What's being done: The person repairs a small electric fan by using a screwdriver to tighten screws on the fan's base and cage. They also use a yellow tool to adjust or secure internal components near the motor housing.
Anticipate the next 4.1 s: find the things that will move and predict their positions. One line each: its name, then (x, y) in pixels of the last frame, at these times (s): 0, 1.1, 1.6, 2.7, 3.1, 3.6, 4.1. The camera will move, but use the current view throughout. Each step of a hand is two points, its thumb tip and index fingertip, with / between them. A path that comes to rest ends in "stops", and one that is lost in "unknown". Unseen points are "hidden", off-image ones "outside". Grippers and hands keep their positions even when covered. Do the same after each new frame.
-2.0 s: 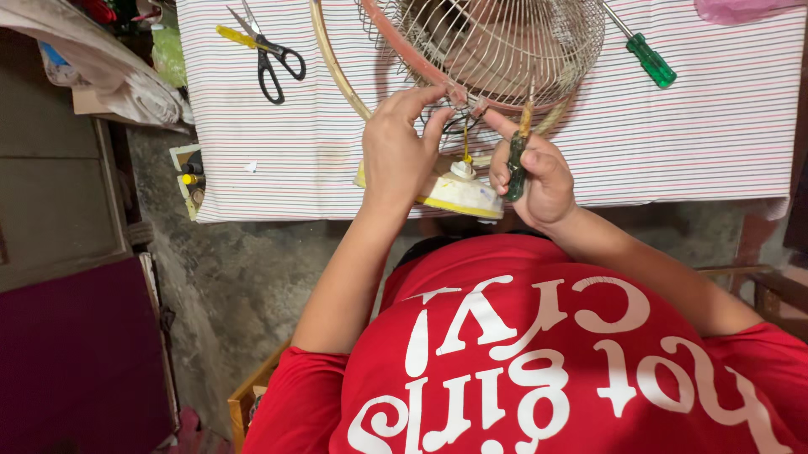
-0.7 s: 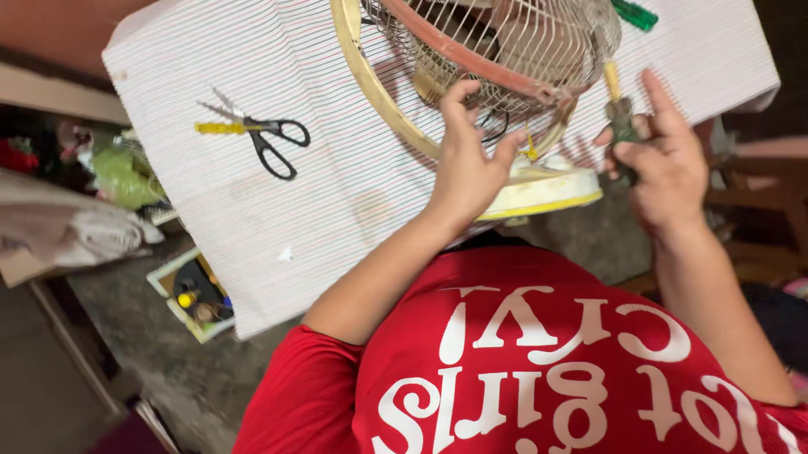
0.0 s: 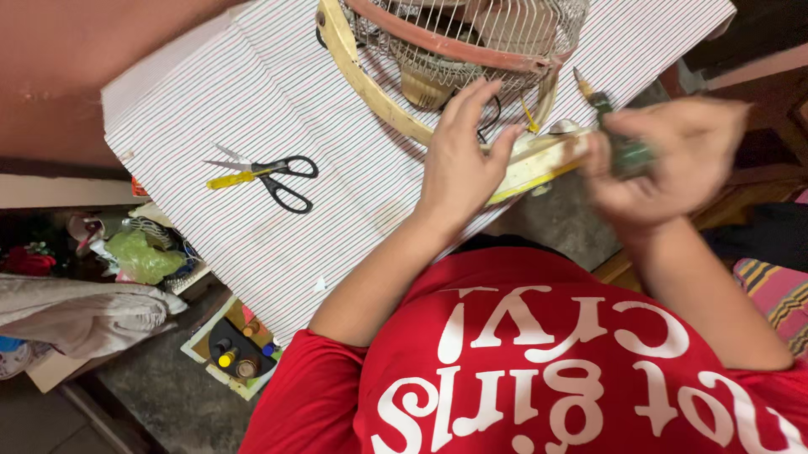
small cream electric fan with wire cage: (454, 57) (454, 57) (454, 57) (472, 58) (466, 67) stops
dark green screwdriver with tan-wrapped shaft: (609, 126) (529, 103) (516, 120) (517, 100) (523, 112) (532, 101) (504, 101)
left hand: (517, 129)/(495, 82) (471, 116)/(501, 130) (497, 117)/(510, 138) (519, 117)/(498, 122) (505, 142)/(491, 131) (493, 122)/(531, 69) (495, 105)/(470, 113)
right hand: (583, 139)/(617, 125) (491, 146)/(507, 105) (508, 137)/(508, 101) (594, 140)/(588, 117) stops

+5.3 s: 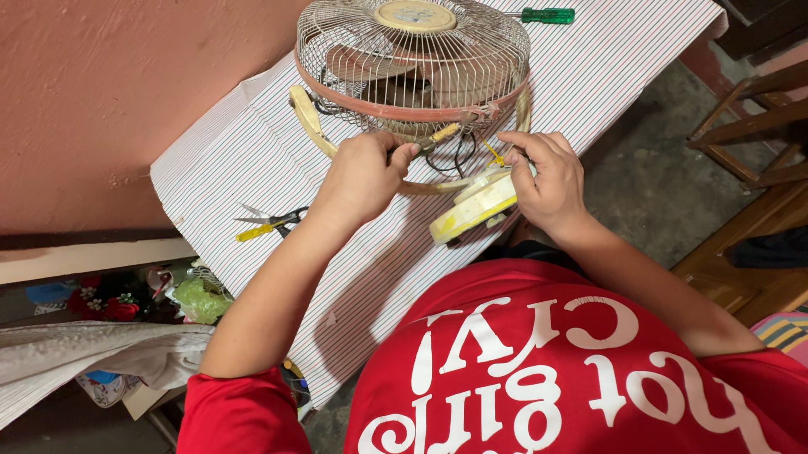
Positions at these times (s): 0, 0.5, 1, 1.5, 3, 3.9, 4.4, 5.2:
dark green screwdriver with tan-wrapped shaft: (424, 143) (422, 144) (425, 133) (428, 122) (419, 127) (421, 138) (501, 153) (522, 118)
left hand: (414, 147)/(405, 155) (411, 142)/(401, 163) (416, 136)/(402, 149) (430, 121)/(399, 143) (414, 139)/(401, 133) (417, 147)/(404, 123) (483, 178)/(484, 160) (444, 124)/(442, 124)
right hand: (516, 157)/(504, 136) (516, 157)/(504, 136) (518, 159)/(503, 137) (519, 162)/(503, 140) (513, 156)/(503, 140) (515, 157)/(505, 139) (519, 158)/(514, 126) (482, 118)/(476, 114)

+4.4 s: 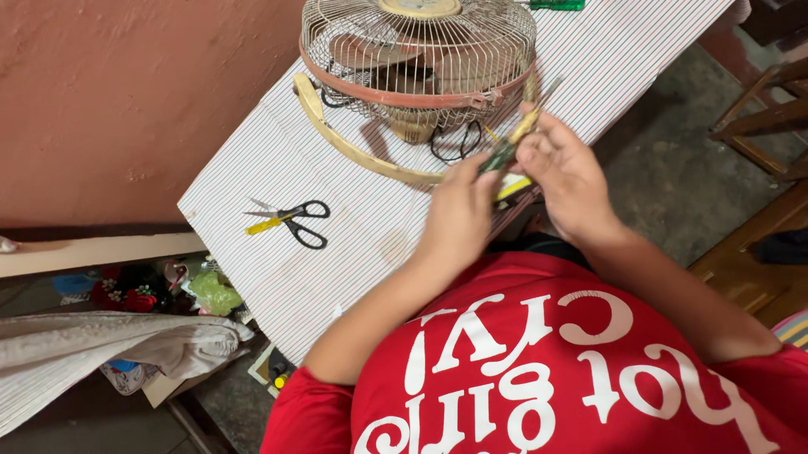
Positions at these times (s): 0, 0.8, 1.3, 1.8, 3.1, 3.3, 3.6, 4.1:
small cream electric fan with wire cage: (423, 95) (424, 97) (424, 88) (427, 93) (424, 93) (423, 86) (377, 108) (388, 122)
dark green screwdriver with tan-wrapped shaft: (508, 146) (538, 101) (531, 93) (532, 83) (567, 72) (668, 47) outside outside
left hand: (490, 172)/(491, 154) (450, 120)/(449, 120) (429, 123)/(421, 120) (444, 117)/(429, 114) (305, 109)/(337, 120) (303, 100)/(341, 116) (304, 141)/(358, 151) (368, 158)/(420, 157)
right hand: (526, 151)/(520, 119) (489, 112)/(483, 109) (504, 106)/(473, 104) (512, 97)/(483, 103) (613, 40)/(626, 25) outside outside (547, 10)/(547, 9)

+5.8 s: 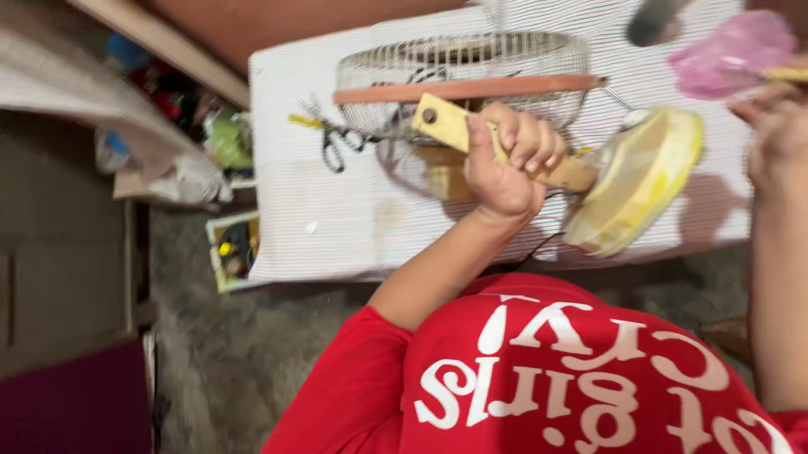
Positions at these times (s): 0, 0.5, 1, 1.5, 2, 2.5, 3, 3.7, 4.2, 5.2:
small cream electric fan with wire cage: (499, 113) (508, 126) (502, 131) (506, 123) (517, 115) (507, 115) (533, 123) (528, 122) (509, 120) (510, 127)
dark green screwdriver with tan-wrapped shaft: (785, 74) (611, 125) stops
yellow-handled screwdriver: (308, 122) (308, 122) (308, 122) (294, 82) (280, 40) (728, 121) (693, 136) (689, 128) (663, 116) (644, 142)
left hand: (469, 119)/(511, 150) (471, 136)/(487, 167) (501, 185)/(512, 205) (476, 227)/(489, 232) (501, 205)/(503, 206) (534, 178)/(535, 180) (566, 174)/(571, 174) (571, 180)/(576, 180) (558, 185)/(561, 186) (549, 205)/(548, 206)

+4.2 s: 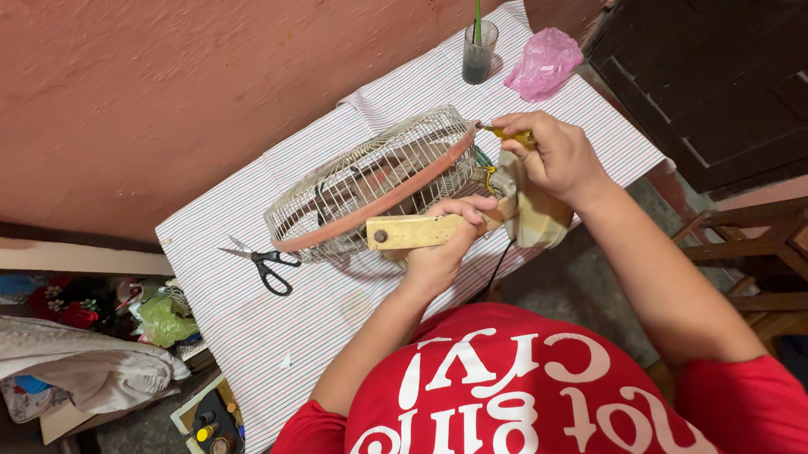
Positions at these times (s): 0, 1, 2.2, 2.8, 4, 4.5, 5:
yellow-handled screwdriver: (513, 135) (513, 157) (506, 158) (490, 147) (492, 141) (513, 151) (510, 156)
left hand: (473, 220)/(475, 220) (477, 238)/(476, 240) (477, 240)/(476, 242) (475, 240)/(476, 242) (472, 238)/(474, 241) (468, 236)/(469, 238) (467, 234)/(468, 237)
right hand: (507, 146)/(513, 131) (508, 171)/(527, 163) (506, 172)/(518, 159) (483, 153)/(496, 145) (500, 168)/(495, 154) (517, 157)/(520, 142) (513, 159)/(516, 150)

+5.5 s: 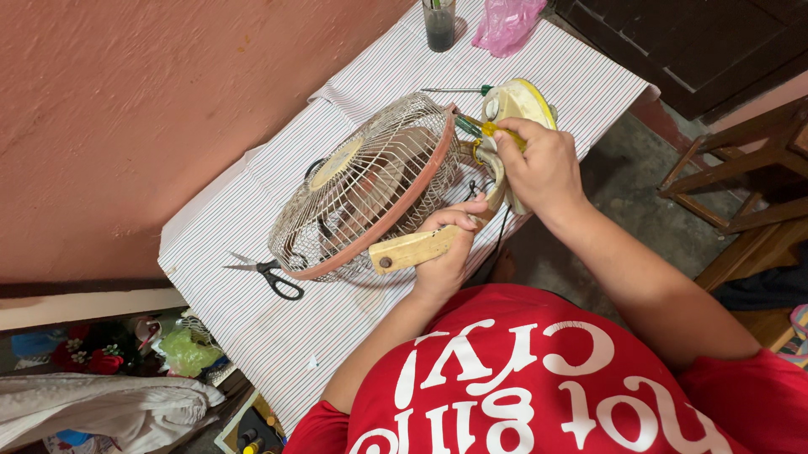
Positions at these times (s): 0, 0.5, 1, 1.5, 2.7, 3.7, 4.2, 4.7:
yellow-handled screwdriver: (497, 131) (481, 129) (476, 136) (494, 122) (470, 125) (461, 121) (466, 130) (487, 134)
right hand: (497, 134)/(500, 125) (486, 147)/(488, 127) (507, 159)/(498, 137) (499, 122)/(499, 106) (468, 139)/(482, 142) (476, 142)/(476, 133) (492, 172)/(500, 150) (490, 149)/(483, 124)

